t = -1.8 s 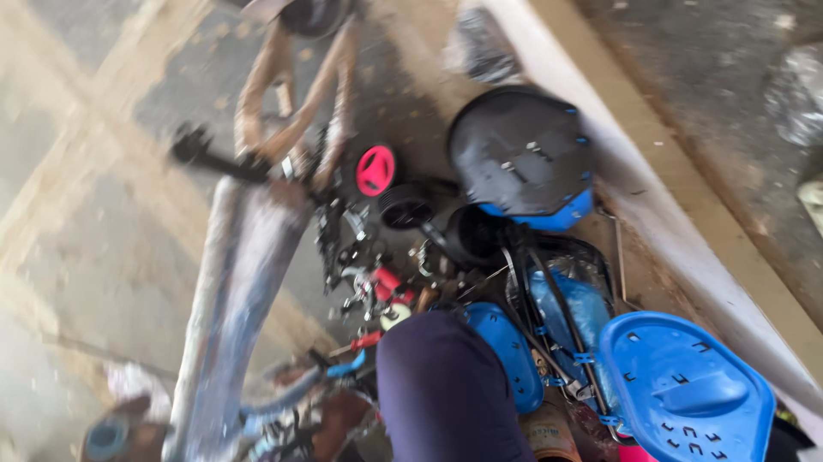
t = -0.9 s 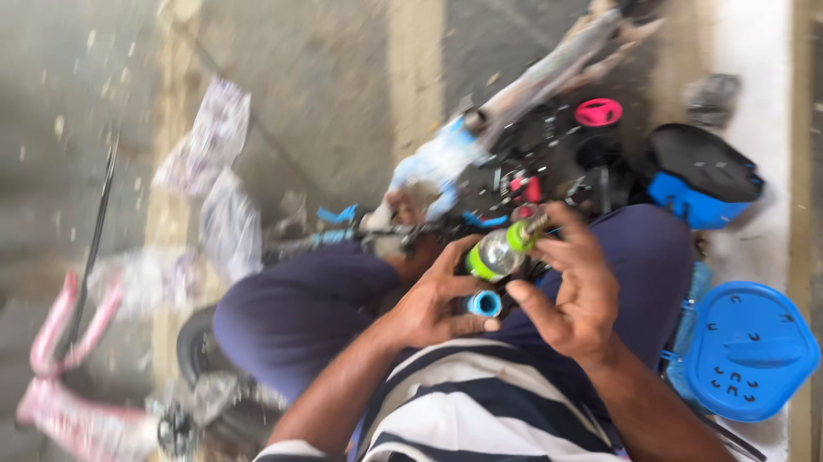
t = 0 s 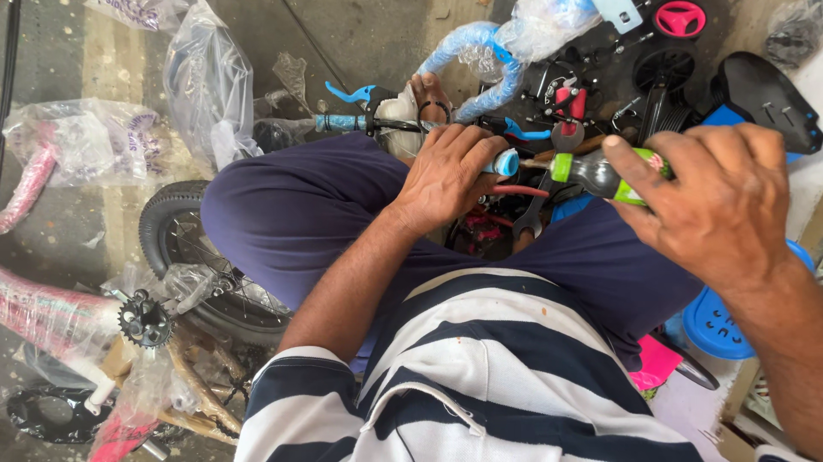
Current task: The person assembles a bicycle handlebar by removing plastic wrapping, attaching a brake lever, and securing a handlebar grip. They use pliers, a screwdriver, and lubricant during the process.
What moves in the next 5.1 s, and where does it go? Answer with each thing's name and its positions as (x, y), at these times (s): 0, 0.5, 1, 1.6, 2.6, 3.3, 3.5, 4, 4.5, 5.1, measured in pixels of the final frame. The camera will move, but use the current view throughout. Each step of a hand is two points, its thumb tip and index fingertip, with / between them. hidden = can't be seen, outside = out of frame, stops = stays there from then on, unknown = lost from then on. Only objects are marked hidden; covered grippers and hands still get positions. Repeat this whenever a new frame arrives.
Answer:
small lubricant bottle with green cap and label: (611, 173) (593, 162) (587, 164) (585, 165) (583, 183) outside hidden hidden hidden hidden
light blue handlebar grip: (502, 163) (499, 162) (497, 165) (495, 163) (488, 174) (461, 181) (460, 178) (448, 145) (630, 169) (707, 186)
black handlebar with blue brake levers: (418, 126) (418, 126) (418, 126) (418, 126) (418, 126) (418, 126) (418, 126) (418, 126) (418, 126) (451, 177)
left hand: (493, 182)/(505, 142) (496, 178)/(503, 128) (488, 171)/(495, 139) (488, 173)/(494, 133) (473, 167)/(493, 141) (488, 173)/(481, 153) (488, 182)/(482, 151) (477, 162)/(457, 128) (579, 203)/(545, 153) (525, 204)/(486, 175)
right hand: (620, 200)/(611, 147) (607, 153)/(584, 132) (606, 159)/(580, 131) (602, 164)/(578, 134) (605, 192)/(585, 155) outside unknown

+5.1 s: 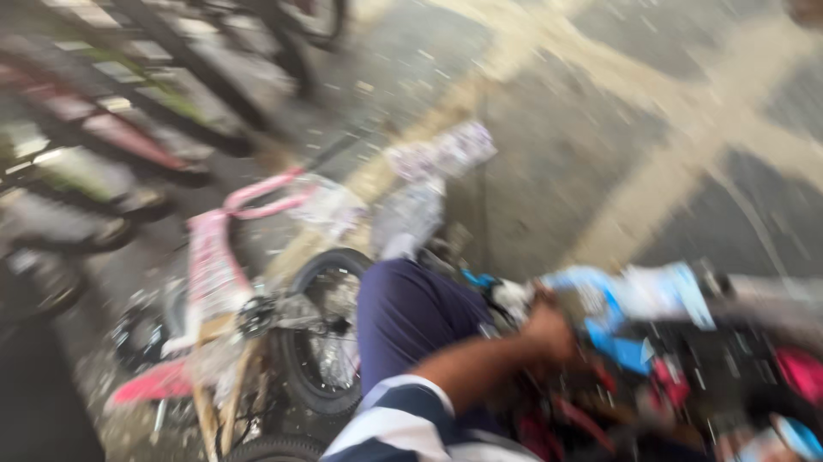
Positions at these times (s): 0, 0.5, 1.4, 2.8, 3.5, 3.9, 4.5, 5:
light blue handlebar grip: (784, 443) (708, 380) (711, 411) (684, 409) (652, 401) (644, 392) (639, 377) (640, 375)
black handlebar with blue brake levers: (540, 321) (571, 307) (577, 320) (579, 315) (566, 319) (563, 316) (561, 308) (559, 306)
left hand: (597, 373)/(571, 336) (613, 334)/(599, 311) (627, 366)/(588, 334) (616, 379)/(586, 340) (602, 381)/(591, 342) (590, 364)/(593, 343) (597, 362)/(593, 339) (593, 366)/(600, 328)
right hand: (706, 393)/(706, 376) (676, 380)/(706, 349) (669, 406)/(706, 391) (687, 417)/(702, 399) (629, 398)/(646, 388) (631, 398)/(652, 380) (643, 386)/(653, 365) (628, 381)/(641, 355)

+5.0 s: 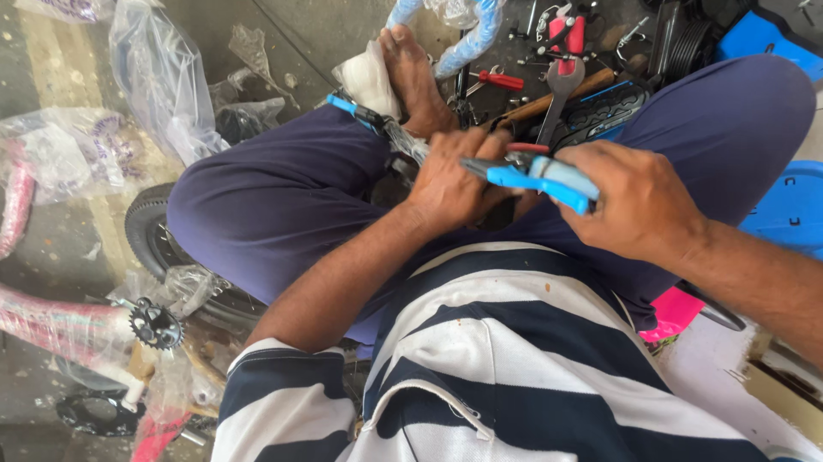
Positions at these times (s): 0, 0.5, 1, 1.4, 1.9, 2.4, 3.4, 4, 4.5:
light blue handlebar grip: (568, 178) (589, 201) (586, 221) (581, 221) (566, 202) (561, 187) (301, 100) (342, 137) (425, 268)
black handlebar with blue brake levers: (447, 157) (453, 161) (448, 168) (452, 171) (457, 163) (447, 162) (439, 123) (463, 131) (546, 158)
left hand: (518, 190)/(504, 142) (492, 184)/(473, 162) (479, 176)/(489, 155) (472, 195)/(488, 177) (480, 196)/(488, 167) (473, 194)/(476, 163) (389, 158)/(354, 83) (464, 208)/(444, 119) (531, 214)/(521, 127)
right hand: (559, 194)/(559, 155) (543, 170)/(550, 198) (516, 189)/(522, 197) (522, 174)/(517, 192) (571, 214)/(575, 186) (541, 186)/(540, 175) (474, 139)/(482, 111) (515, 145)/(494, 113) (600, 188)/(622, 159)

